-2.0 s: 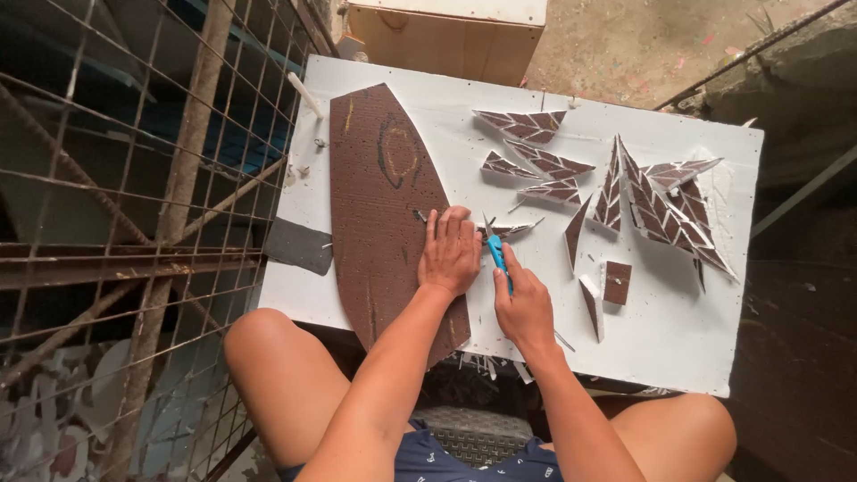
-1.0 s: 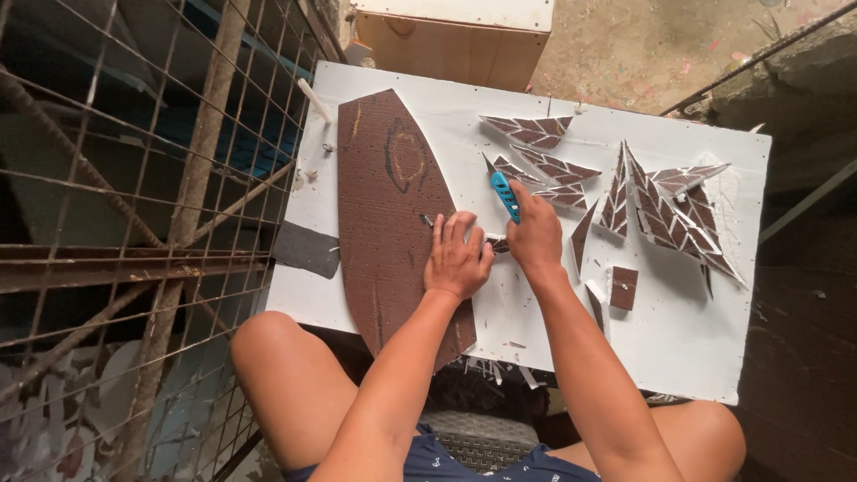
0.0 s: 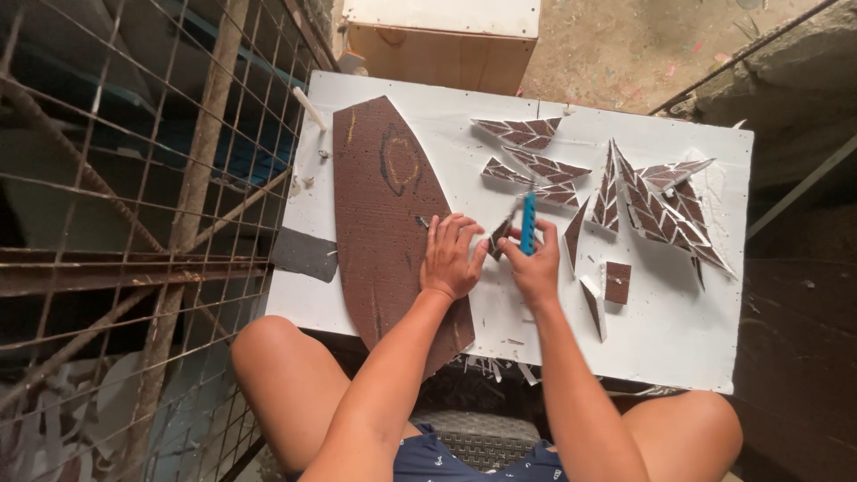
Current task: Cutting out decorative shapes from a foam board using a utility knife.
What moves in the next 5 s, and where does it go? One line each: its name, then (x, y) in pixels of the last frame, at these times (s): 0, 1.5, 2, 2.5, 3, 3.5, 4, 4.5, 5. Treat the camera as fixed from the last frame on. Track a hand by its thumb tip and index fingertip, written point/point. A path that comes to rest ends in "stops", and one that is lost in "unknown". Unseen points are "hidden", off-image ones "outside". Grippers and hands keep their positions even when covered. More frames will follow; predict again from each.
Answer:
blue utility knife: (529, 222) (484, 283) (481, 276) (478, 270) (477, 269) (476, 267) (513, 251) (519, 238) (499, 283)
brown foam triangle with carved white veins: (501, 237) (488, 236) (487, 236) (488, 238) (489, 239) (489, 238) (485, 238) (485, 234) (480, 228)
right hand: (499, 239)/(530, 220) (486, 271)/(467, 270) (481, 262)/(462, 263) (478, 257)/(462, 259) (477, 256)/(462, 257) (474, 254)/(459, 255) (508, 238)/(502, 242) (498, 246)/(513, 233) (503, 269)/(503, 264)

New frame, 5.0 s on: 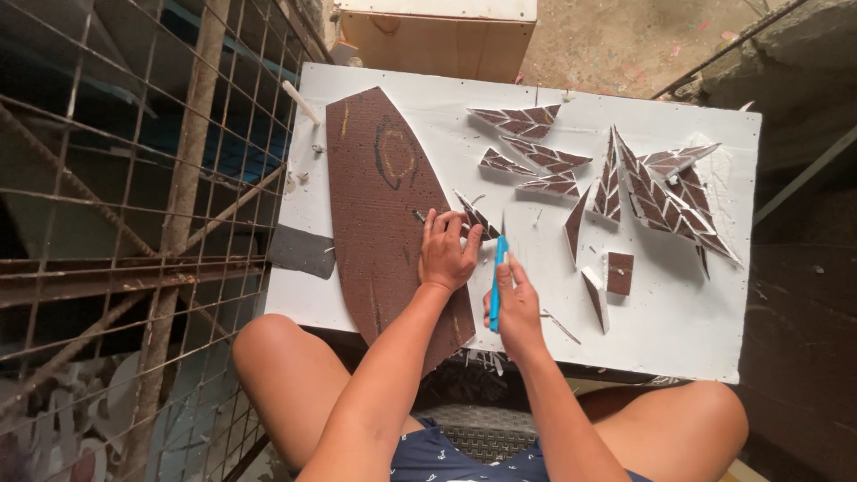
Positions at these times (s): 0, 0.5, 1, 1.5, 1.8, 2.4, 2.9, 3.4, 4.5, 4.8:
blue utility knife: (498, 277) (489, 286) (488, 272) (483, 267) (485, 277) (481, 265) (512, 271) (498, 269) stops
right hand: (501, 264)/(502, 257) (494, 273)/(483, 266) (490, 255)/(474, 257) (486, 249)/(473, 257) (489, 261)/(476, 268) (484, 246)/(471, 254) (503, 275)/(517, 258) (491, 287)/(497, 249) stops

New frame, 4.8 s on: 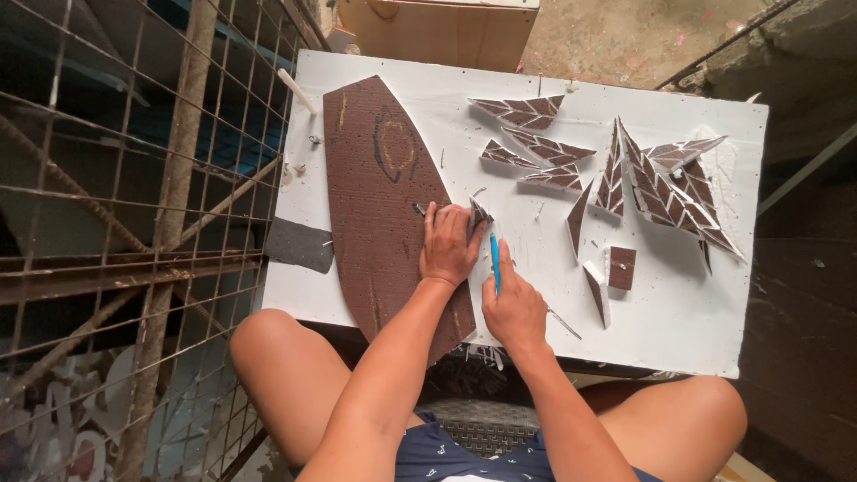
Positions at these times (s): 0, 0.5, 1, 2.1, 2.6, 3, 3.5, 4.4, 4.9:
blue utility knife: (495, 264) (495, 253) (498, 261) (552, 237) (569, 230) (559, 234) (555, 235) (591, 215) (513, 237)
brown foam triangle with carved white veins: (478, 216) (478, 215) (478, 213) (486, 211) (504, 317) (501, 156) (514, 147) stops
long plain brown foam triangle: (577, 218) (577, 218) (577, 218) (577, 218) (577, 218) (577, 218) (577, 218) (579, 221) (488, 236)
left hand: (485, 224)/(471, 220) (484, 224)/(470, 220) (484, 223)/(470, 221) (490, 232)/(482, 209) (503, 336)/(495, 335) (525, 177)/(519, 186) (485, 244)/(475, 212) (483, 243)/(475, 215) (491, 243)/(475, 226)
right hand: (493, 282)/(501, 245) (494, 273)/(501, 238) (499, 283)/(504, 247) (547, 240)/(550, 226) (559, 238)/(555, 228) (553, 238)/(552, 230) (547, 239)/(548, 227) (572, 240)/(592, 230) (486, 265)/(503, 255)

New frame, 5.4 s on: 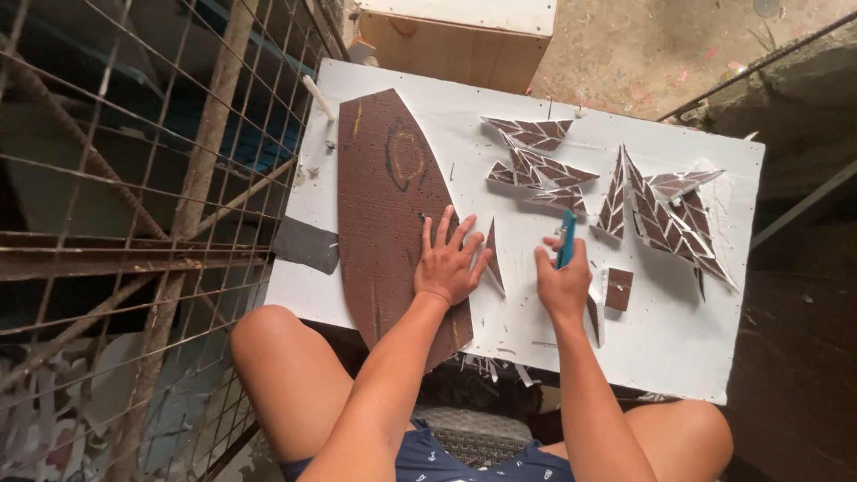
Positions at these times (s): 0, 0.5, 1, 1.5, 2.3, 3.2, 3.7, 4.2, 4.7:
blue utility knife: (566, 240) (532, 256) (550, 253) (575, 261) (497, 259) (496, 253) (511, 272) (500, 270) (500, 267)
long plain brown foam triangle: (493, 254) (493, 249) (495, 240) (497, 234) stops
left hand: (493, 252)/(479, 241) (493, 254)/(478, 242) (495, 246)/(485, 243) (491, 236)/(485, 233) (490, 234)/(482, 231) stops
right hand: (536, 251)/(551, 250) (498, 274)/(518, 266) (504, 265)/(530, 264) (557, 281)/(556, 262) (500, 286)/(501, 247) (503, 284)/(501, 246) (510, 301)/(515, 255) (501, 281)/(507, 249) (503, 275)/(503, 244)

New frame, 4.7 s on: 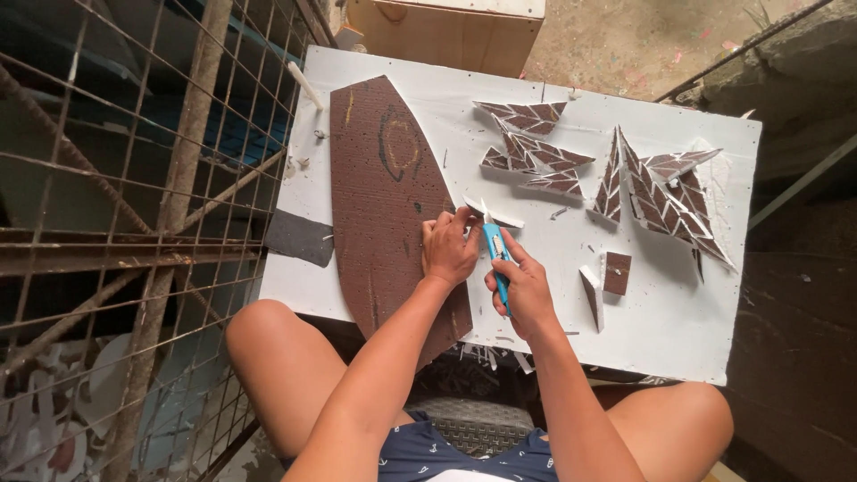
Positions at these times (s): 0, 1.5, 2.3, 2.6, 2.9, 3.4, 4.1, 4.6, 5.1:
blue utility knife: (497, 254) (524, 296) (519, 242) (500, 253) (497, 252) (494, 243) (515, 261) (505, 264) (502, 254)
right hand: (500, 263)/(500, 231) (504, 312)/(515, 317) (518, 261)/(526, 223) (502, 280)/(505, 242) (502, 282)/(503, 243) (499, 274)/(500, 235) (517, 281)/(520, 246) (511, 271)/(510, 245) (508, 264)/(505, 240)

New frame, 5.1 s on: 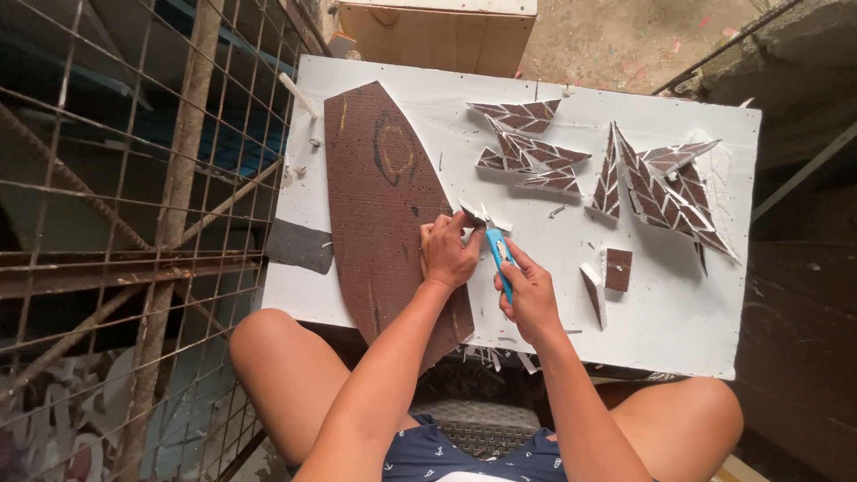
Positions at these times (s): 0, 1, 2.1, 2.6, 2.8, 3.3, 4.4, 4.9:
blue utility knife: (499, 256) (510, 196) (551, 273) (532, 267) (535, 260) stops
long plain brown foam triangle: (481, 220) (470, 209) (495, 212) (497, 222) (500, 223) (498, 226) (506, 223) (512, 221)
left hand: (481, 231)/(471, 229) (465, 228)/(466, 209) (481, 220)/(478, 209) (484, 228)/(481, 216) (487, 231)/(487, 218) (482, 238)/(486, 221) (492, 239)/(491, 225) (506, 233)/(505, 218)
right hand: (506, 266)/(502, 241) (500, 208)/(511, 193) (529, 284)/(536, 281) (531, 279)/(518, 267) (534, 275)/(539, 250) (534, 277)/(537, 251) (534, 277)/(547, 241) (532, 277)/(545, 240)

